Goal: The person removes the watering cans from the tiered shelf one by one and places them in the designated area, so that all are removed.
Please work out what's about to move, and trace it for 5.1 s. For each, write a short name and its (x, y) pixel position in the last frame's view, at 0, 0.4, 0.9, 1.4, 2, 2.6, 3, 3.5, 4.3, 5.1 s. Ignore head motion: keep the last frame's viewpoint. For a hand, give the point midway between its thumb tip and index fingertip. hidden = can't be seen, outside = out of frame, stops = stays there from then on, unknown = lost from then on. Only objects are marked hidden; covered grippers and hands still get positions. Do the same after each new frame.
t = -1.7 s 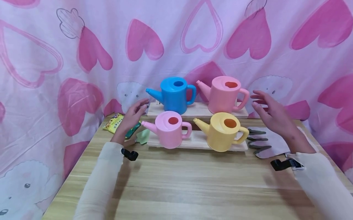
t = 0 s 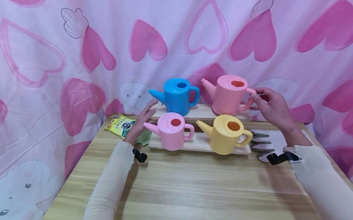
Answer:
salmon pink watering can: (229, 95) (233, 89) (225, 98) (200, 129) (177, 160) (166, 163) stops
right hand: (253, 92) (259, 87) (254, 97) (227, 126) (200, 158) (186, 164) (184, 163) (184, 162) (197, 93) (194, 88)

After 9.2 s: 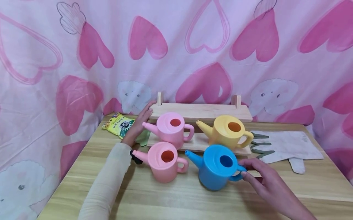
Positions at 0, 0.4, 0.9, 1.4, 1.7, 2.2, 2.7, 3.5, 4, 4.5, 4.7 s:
blue watering can: (217, 167) (214, 166) (211, 166) stops
yellow watering can: (227, 133) (227, 133) (227, 133) (227, 133) (227, 133) (227, 133) (227, 133) (227, 134) (232, 136) (243, 142) (248, 145)
right hand: (240, 170) (236, 169) (233, 167) (232, 168) (232, 167) (245, 157) (252, 134) (247, 134) (256, 136) (270, 144) (275, 148)

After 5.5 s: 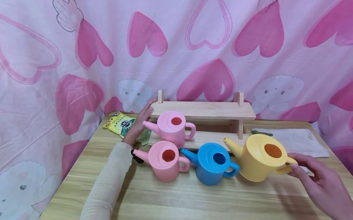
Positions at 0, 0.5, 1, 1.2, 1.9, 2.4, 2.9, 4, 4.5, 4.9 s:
yellow watering can: (261, 158) (256, 162) (253, 162) (252, 162) (252, 163) (251, 163) (244, 168) stops
right hand: (292, 162) (283, 166) (279, 167) (277, 168) (276, 169) (274, 162) (265, 144) (195, 129) (184, 126) (184, 127)

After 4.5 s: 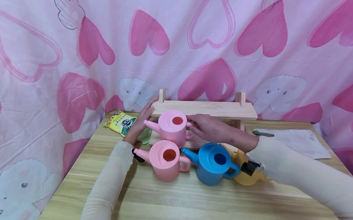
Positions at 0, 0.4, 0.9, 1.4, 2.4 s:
light pink watering can: (173, 127) (173, 128) (172, 128) (178, 123) (229, 114)
right hand: (185, 126) (185, 127) (185, 125) (192, 118) (251, 111)

